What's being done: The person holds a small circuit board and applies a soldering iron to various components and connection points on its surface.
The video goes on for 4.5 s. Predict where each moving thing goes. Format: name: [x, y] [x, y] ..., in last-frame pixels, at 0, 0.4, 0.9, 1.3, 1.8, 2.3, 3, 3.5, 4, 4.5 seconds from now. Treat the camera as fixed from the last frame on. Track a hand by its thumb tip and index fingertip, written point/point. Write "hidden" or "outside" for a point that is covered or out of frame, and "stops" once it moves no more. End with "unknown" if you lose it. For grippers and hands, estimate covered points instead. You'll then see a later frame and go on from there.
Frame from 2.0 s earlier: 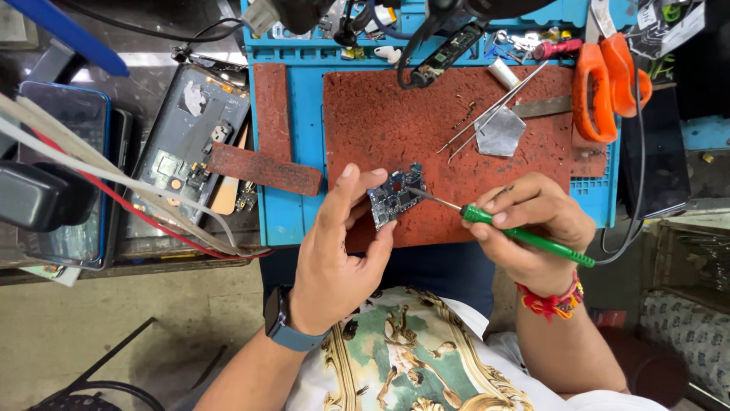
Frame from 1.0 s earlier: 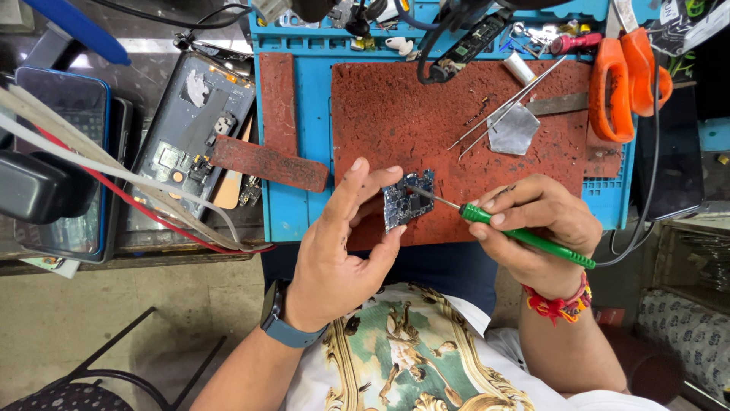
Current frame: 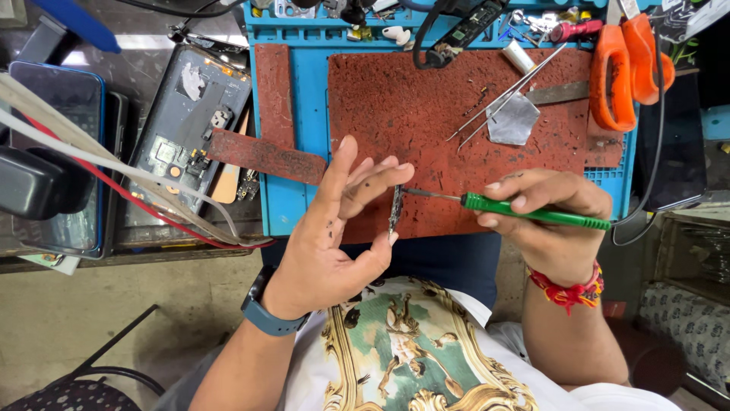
small dark blue circuit board: [396, 209] [396, 210] [396, 207] [393, 202] [389, 196] [394, 182] stops
green-handled soldering iron: [510, 209] [509, 212] [508, 212] [507, 213] [531, 204] [545, 185] [571, 168] [562, 168] [553, 166] [547, 164]
reddish-brown rubber strip: [267, 156] [267, 156] [267, 156] [267, 156] [267, 156] [262, 162] [251, 158] stops
right hand: [495, 221]/[520, 203] [487, 223]/[513, 204] [485, 226]/[508, 209] [483, 226]/[505, 207] [508, 212]/[532, 204] [531, 193]/[565, 174] [560, 172]/[586, 159] [551, 172]/[575, 161] [538, 171]/[562, 158] [534, 165]/[562, 156]

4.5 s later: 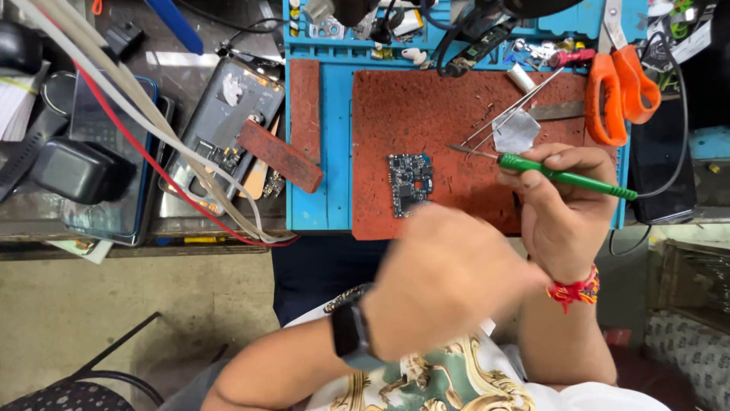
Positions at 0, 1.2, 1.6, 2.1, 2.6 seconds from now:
green-handled soldering iron: [544, 172] [515, 179] stops
left hand: [529, 295]/[528, 272] [429, 213]/[412, 178] stops
right hand: [533, 173]/[557, 166] [502, 184]/[521, 178] stops

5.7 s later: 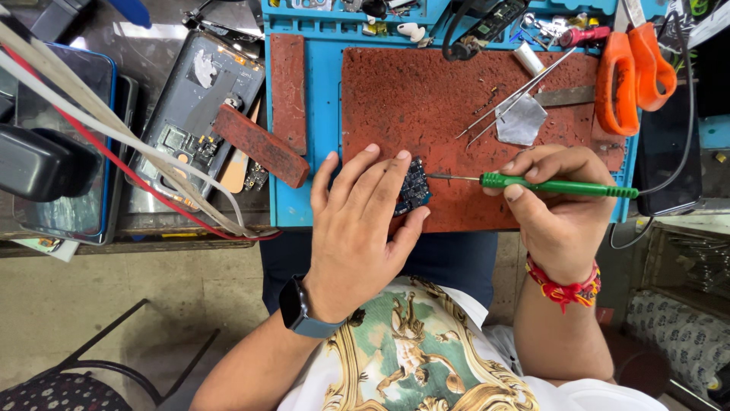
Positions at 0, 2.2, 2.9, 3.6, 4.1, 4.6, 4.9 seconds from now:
green-handled soldering iron: [532, 184] [533, 187] [543, 187] [533, 214] [530, 210] stops
right hand: [512, 186]/[534, 182] [511, 187]/[536, 185] [522, 185]/[545, 183] [511, 209]/[537, 210] [510, 207]/[533, 207] stops

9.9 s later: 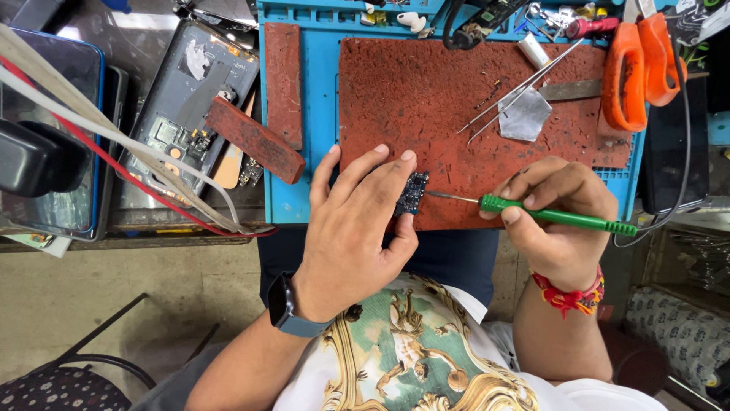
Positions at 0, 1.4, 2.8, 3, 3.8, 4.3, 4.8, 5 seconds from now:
left hand: [401, 214]/[409, 153] [409, 212]/[405, 156] [424, 210]/[401, 150] stops
right hand: [508, 207]/[534, 205] [527, 204]/[553, 206] [499, 209]/[527, 212] [501, 207]/[528, 211] [499, 208]/[527, 210] [509, 212]/[534, 219] stops

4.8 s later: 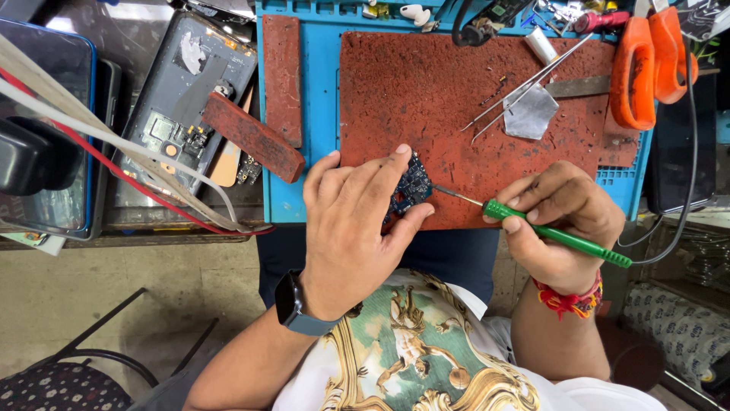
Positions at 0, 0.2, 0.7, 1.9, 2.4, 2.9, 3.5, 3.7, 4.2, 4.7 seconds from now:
small dark blue circuit board: [411, 185] [411, 185] [410, 185] [402, 188] [410, 199] stops
green-handled soldering iron: [532, 224] [531, 224] [531, 224] [530, 230] [532, 238] [532, 239] [534, 239] [536, 239] [536, 240] [543, 247]
left hand: [426, 208]/[403, 147] [426, 208]/[403, 147] [427, 208]/[401, 147] [397, 218]/[398, 157] [396, 236]/[407, 180] [411, 242]/[419, 184] [412, 241]/[414, 173] unknown
right hand: [511, 212]/[536, 217] [510, 212]/[536, 217] [509, 212]/[535, 217] [506, 220]/[535, 223] [512, 233]/[538, 233] [507, 233]/[533, 235] [508, 229]/[534, 233] [512, 230]/[537, 234] [510, 233]/[537, 235] [520, 239]/[542, 243]

